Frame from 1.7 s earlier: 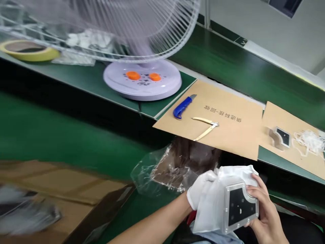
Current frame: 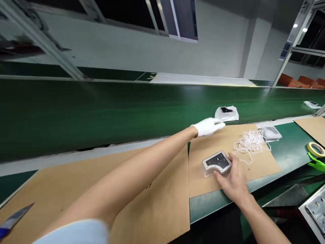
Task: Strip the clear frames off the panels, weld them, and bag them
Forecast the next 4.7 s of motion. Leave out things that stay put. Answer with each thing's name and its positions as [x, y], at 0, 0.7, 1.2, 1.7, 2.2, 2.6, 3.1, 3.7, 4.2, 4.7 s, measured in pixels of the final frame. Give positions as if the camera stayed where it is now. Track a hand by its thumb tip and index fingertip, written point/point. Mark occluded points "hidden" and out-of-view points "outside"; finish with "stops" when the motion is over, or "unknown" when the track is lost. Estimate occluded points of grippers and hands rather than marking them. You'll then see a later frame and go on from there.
black panel in clear frame: [217, 163] outside outside outside outside outside hidden hidden hidden hidden
right hand: [219, 171]/[229, 154] outside outside outside outside outside outside outside outside outside

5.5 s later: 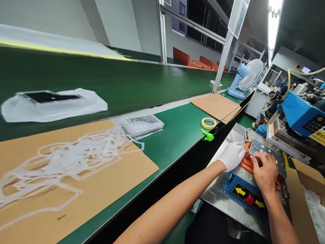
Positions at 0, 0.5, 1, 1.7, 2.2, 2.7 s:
perforated metal plate: [262, 150] [262, 150] [263, 154] [263, 153] [267, 156] [266, 162]
left hand: [244, 150]/[243, 155] [246, 148]/[244, 155] [246, 156]/[248, 157] [249, 140]/[246, 144] unknown
right hand: [253, 157]/[254, 154] [249, 154]/[255, 154] [250, 155]/[255, 154] [251, 156]/[254, 154] [254, 159]/[254, 154] [275, 219]/[275, 206]

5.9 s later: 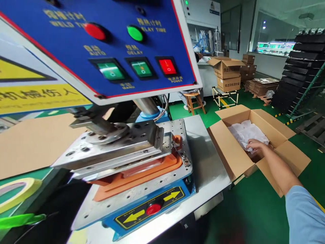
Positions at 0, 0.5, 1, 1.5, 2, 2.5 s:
white bag: [252, 140] [229, 179] hidden hidden hidden hidden
right hand: [245, 145]/[247, 143] [245, 191]/[238, 181] outside unknown

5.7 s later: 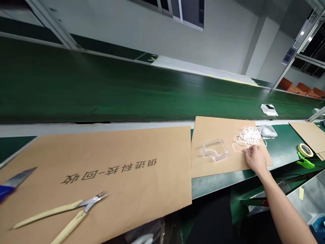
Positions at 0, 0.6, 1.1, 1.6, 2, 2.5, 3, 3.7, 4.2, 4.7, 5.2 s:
clear plastic frame: [214, 150] [221, 149] [225, 160] [225, 160] [225, 160] [225, 160] [221, 159] stops
thin white gasket: [241, 146] [260, 146] [258, 179] [268, 194] [248, 185] [226, 157] [221, 156] stops
right hand: [246, 150]/[248, 151] [266, 144]/[264, 147] [270, 172]/[264, 177] [269, 184]/[269, 185] [254, 182]/[252, 177] [234, 151]/[233, 154] [228, 148]/[230, 145] [228, 153]/[231, 144] [230, 158]/[231, 150] [227, 152]/[226, 145] [226, 145]/[225, 146]

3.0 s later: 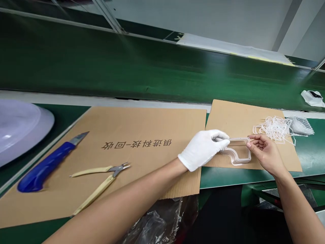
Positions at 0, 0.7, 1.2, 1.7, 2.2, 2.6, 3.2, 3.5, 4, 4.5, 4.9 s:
left hand: [228, 142]/[228, 143] [228, 141]/[229, 142] [229, 140]/[228, 139] [229, 140]/[228, 137] [229, 139]/[229, 136] [226, 138]/[226, 134] [227, 137]/[228, 136] [226, 135]/[229, 137] [229, 141]/[231, 138] [233, 148]/[234, 139] [233, 146]/[233, 139]
right hand: [246, 143]/[248, 138] [246, 149]/[249, 137] [247, 154]/[249, 144] [244, 147]/[244, 137] [244, 138]/[243, 137] [247, 138]/[242, 138] [235, 136]/[238, 140] [230, 137]/[234, 142] [233, 141]/[236, 137] [235, 149]/[240, 137] [241, 159]/[247, 141]

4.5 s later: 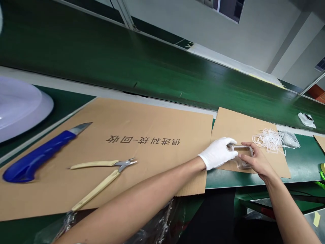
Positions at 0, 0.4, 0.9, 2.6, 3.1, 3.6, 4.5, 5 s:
flat black panel: hidden hidden hidden hidden [292, 136] [324, 173] outside [249, 241]
bubble wrap sleeve: hidden hidden hidden [294, 143] [292, 136] [324, 174] outside outside
left hand: [236, 153]/[237, 145] [237, 151]/[236, 146] [237, 150]/[236, 146] [297, 151]/[287, 146] [290, 135]/[287, 135] [321, 175]/[318, 176] outside outside
right hand: [239, 154]/[242, 144] [245, 162]/[249, 148] [244, 158]/[251, 144] unknown

